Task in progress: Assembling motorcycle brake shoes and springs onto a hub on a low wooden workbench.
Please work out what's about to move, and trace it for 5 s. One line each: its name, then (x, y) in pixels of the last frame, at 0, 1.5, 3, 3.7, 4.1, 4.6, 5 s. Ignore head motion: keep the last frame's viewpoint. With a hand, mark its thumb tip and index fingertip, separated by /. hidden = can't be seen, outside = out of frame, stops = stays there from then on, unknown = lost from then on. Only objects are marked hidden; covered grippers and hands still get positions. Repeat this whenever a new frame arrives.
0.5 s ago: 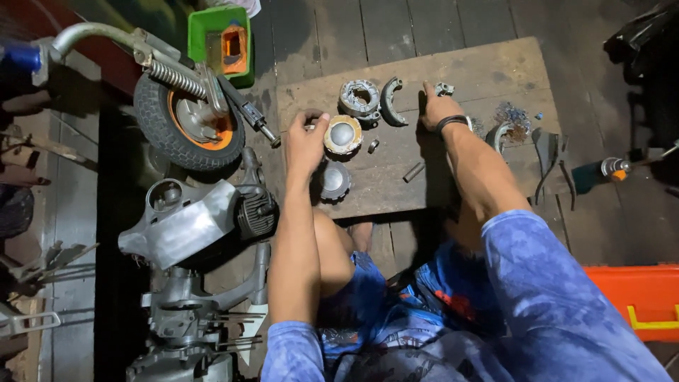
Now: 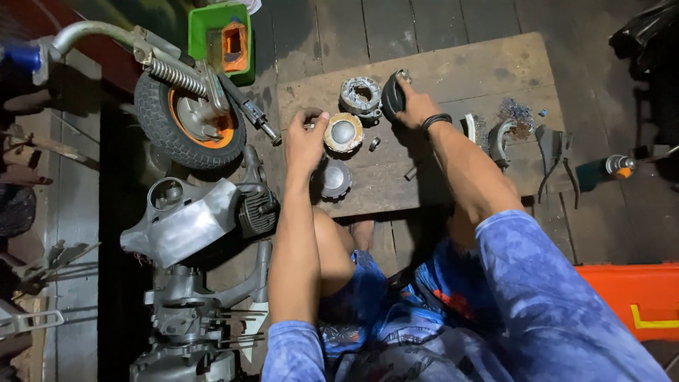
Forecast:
dark curved brake shoe: (396, 95) (422, 93) stops
silver curved brake shoe: (498, 141) (498, 141) (478, 110) (423, 103) (425, 96) (431, 90) (431, 90)
small metal bushing: (375, 143) (375, 143) (375, 143) (375, 143) (375, 143) (375, 143) (384, 129)
left hand: (326, 115)/(320, 114) (438, 105)/(438, 97) (394, 92)/(388, 91) (369, 103)/(362, 103) (367, 104)/(362, 103) (353, 101)/(349, 99) (344, 100)/(339, 99)
right hand: (397, 114)/(401, 79) (535, 138)/(546, 140) (490, 132)/(494, 118) (429, 121)/(434, 113) (430, 119)/(430, 103) (400, 136)/(397, 126) (395, 132)/(394, 131)

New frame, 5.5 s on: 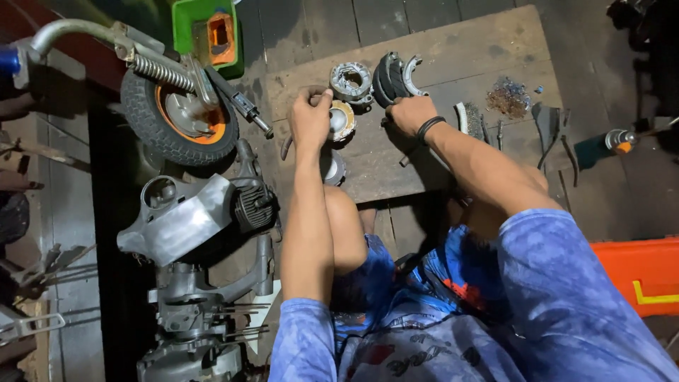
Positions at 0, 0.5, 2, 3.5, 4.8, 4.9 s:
small metal bushing: (385, 120) (380, 106) (373, 110) (373, 110) hidden hidden
short metal tube: (406, 160) (406, 160) (407, 159) (430, 189) stops
left hand: (327, 93)/(323, 93) (328, 98)/(324, 97) (338, 101)/(335, 95) (363, 100)/(357, 92) (381, 107)/(374, 100) (382, 107)/(375, 99)
right hand: (399, 115)/(394, 113) (396, 104)/(391, 104) (402, 137)/(413, 135) (443, 146)/(448, 143) (482, 163)/(497, 158) (484, 163)/(498, 158)

